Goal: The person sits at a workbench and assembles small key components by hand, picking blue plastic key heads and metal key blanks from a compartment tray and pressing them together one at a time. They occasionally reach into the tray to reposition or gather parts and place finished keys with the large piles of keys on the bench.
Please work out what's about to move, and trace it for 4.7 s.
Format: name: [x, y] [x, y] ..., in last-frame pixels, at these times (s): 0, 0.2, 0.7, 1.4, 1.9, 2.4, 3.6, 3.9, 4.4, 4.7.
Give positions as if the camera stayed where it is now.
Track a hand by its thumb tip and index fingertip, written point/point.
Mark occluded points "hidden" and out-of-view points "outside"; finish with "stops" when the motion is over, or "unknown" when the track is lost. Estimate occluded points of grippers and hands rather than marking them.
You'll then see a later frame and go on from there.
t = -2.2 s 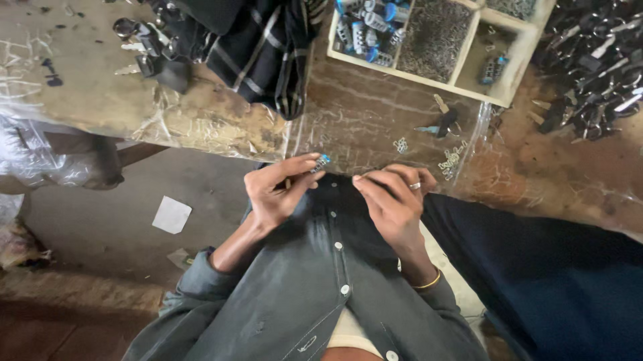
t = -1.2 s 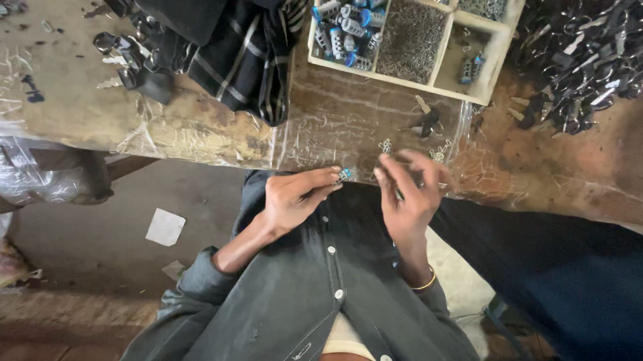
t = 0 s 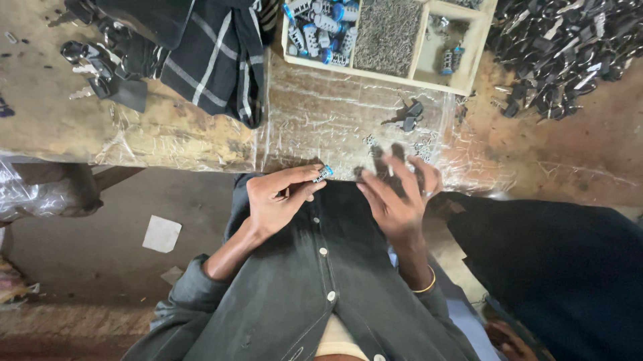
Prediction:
blue-capped metal lock cylinder: [323, 174] [323, 173] [332, 170] [301, 159] [332, 158] [335, 164] [324, 175] [322, 177] [327, 175] [332, 173]
left hand: [318, 185]/[315, 170] [316, 183]/[315, 171] [324, 181]/[323, 167] [296, 170]/[290, 160] [324, 171]/[321, 154] [317, 183]/[325, 168] [311, 182]/[314, 174] [310, 185]/[312, 176] [321, 186]/[316, 173] [324, 184]/[322, 170]
right hand: [362, 185]/[369, 179] [358, 187]/[361, 186] [338, 178]/[348, 170] [334, 175]/[331, 166] [346, 163]/[345, 158] [336, 177]/[347, 160] [381, 193]/[401, 172] [387, 194]/[391, 188] [348, 188]/[354, 186] [336, 181]/[342, 177]

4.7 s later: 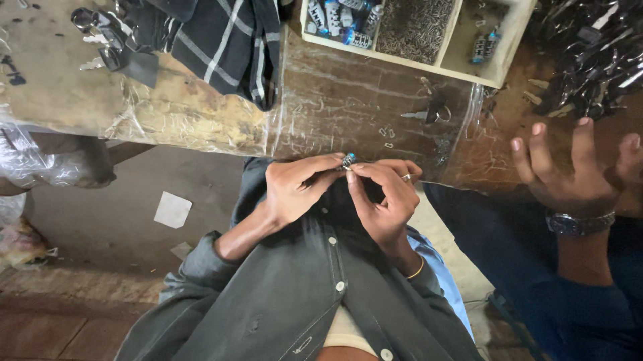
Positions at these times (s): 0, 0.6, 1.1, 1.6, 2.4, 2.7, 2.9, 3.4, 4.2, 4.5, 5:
blue-capped metal lock cylinder: [347, 161] [346, 178] [332, 178] [331, 173] [324, 179] hidden hidden hidden hidden hidden hidden
pair of black-headed keys on a ring: [432, 106] [432, 106] [432, 106] [437, 181] [348, 170] hidden hidden hidden hidden hidden hidden
blue-capped metal lock cylinder: [479, 49] [479, 49] [479, 49] [479, 49] [479, 49] [479, 49] [479, 49] [479, 49] hidden hidden outside
pair of black-headed keys on a ring: hidden hidden hidden hidden hidden hidden hidden hidden hidden [570, 69] [470, 83]
left hand: [337, 172]/[336, 158] [339, 189]/[339, 173] [329, 181]/[305, 181] [325, 175]/[288, 171] [320, 184]/[284, 173] [325, 207]/[299, 192] [331, 202]/[318, 190] [366, 151]/[359, 137] [447, 30]/[456, 14] [445, 18]/[456, 6] [396, 22]/outside
right hand: [350, 170]/[357, 167] [351, 184]/[360, 169] [355, 177]/[362, 157] [408, 173]/[426, 161] [546, 126]/[534, 113] [475, 99]/[491, 65] [564, 12]/outside [530, 53]/[553, 34] [566, 37]/[573, 49] [552, 66]/[560, 81] [463, 95]/[475, 105]

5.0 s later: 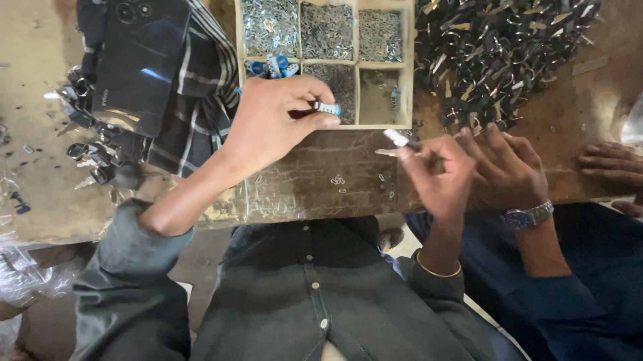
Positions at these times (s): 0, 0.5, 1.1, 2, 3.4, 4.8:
blue-capped metal lock cylinder: [328, 108] [324, 93] [322, 96] [328, 96] [338, 107] [333, 105]
pair of black-headed keys on a ring: [404, 145] [365, 154] stops
left hand: [334, 119]/[329, 101] [323, 102]/[325, 84] [320, 107]/[319, 87] [327, 109]/[326, 90] [345, 118]/[340, 98] [340, 116]/[335, 97]
right hand: [407, 151]/[419, 156] [363, 132]/[367, 120] [336, 105]/[339, 96] [353, 101]/[356, 90] [358, 111]/[352, 98] [351, 106]/[345, 97]

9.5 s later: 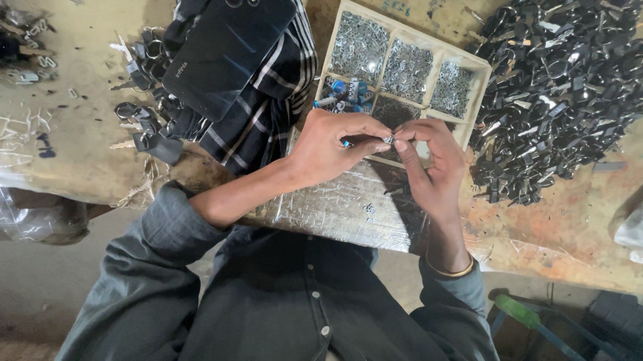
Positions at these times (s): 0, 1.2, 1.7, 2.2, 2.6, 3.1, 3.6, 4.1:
blue-capped metal lock cylinder: [388, 140] [384, 137] [379, 137] [386, 135] [386, 137] [387, 133] [392, 121] [326, 224]
pair of black-headed keys on a ring: [400, 191] [400, 191] [400, 191] [400, 191] [400, 191] [405, 184] stops
left hand: [384, 147]/[389, 133] [373, 143]/[373, 131] [372, 145]/[371, 133] [376, 143]/[374, 130] [380, 146]/[380, 133] [379, 140]/[378, 130] [379, 128]/[377, 117] [315, 229]/[312, 219]
right hand: [398, 141]/[403, 135] [399, 133]/[399, 128] [389, 138]/[387, 130] [396, 140]/[398, 130] [402, 134]/[401, 131] [409, 139]/[409, 123] [413, 198]/[424, 194] [390, 247]/[390, 254]

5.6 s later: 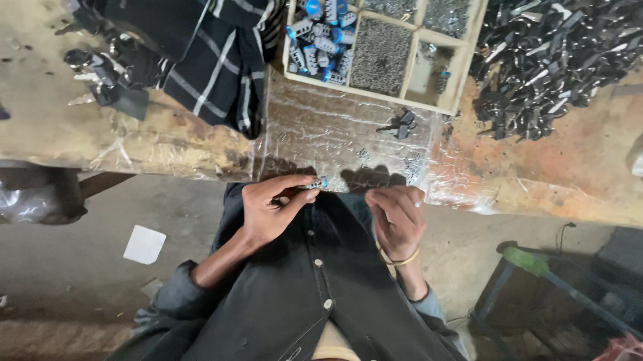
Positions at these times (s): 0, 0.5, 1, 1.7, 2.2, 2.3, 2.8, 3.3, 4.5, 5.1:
blue-capped metal lock cylinder: [318, 183] [327, 180] [278, 166] [326, 182] [335, 191] [338, 192] [330, 187] [328, 184] [321, 190] [323, 188]
left hand: [311, 191]/[310, 179] [319, 191]/[317, 178] [275, 178]/[266, 168] [321, 193]/[319, 180] [319, 204]/[322, 197] [323, 206]/[326, 199] [324, 199]/[320, 186] [323, 196]/[321, 183] [316, 200]/[311, 189] [318, 198]/[314, 186]
right hand: [367, 198]/[370, 195] [335, 186]/[344, 179] [302, 184]/[304, 161] [340, 190]/[344, 186] [344, 203]/[349, 196] [348, 206]/[352, 197] [358, 197]/[364, 187] [340, 191]/[344, 186] [368, 205]/[397, 178] [369, 207]/[373, 203]

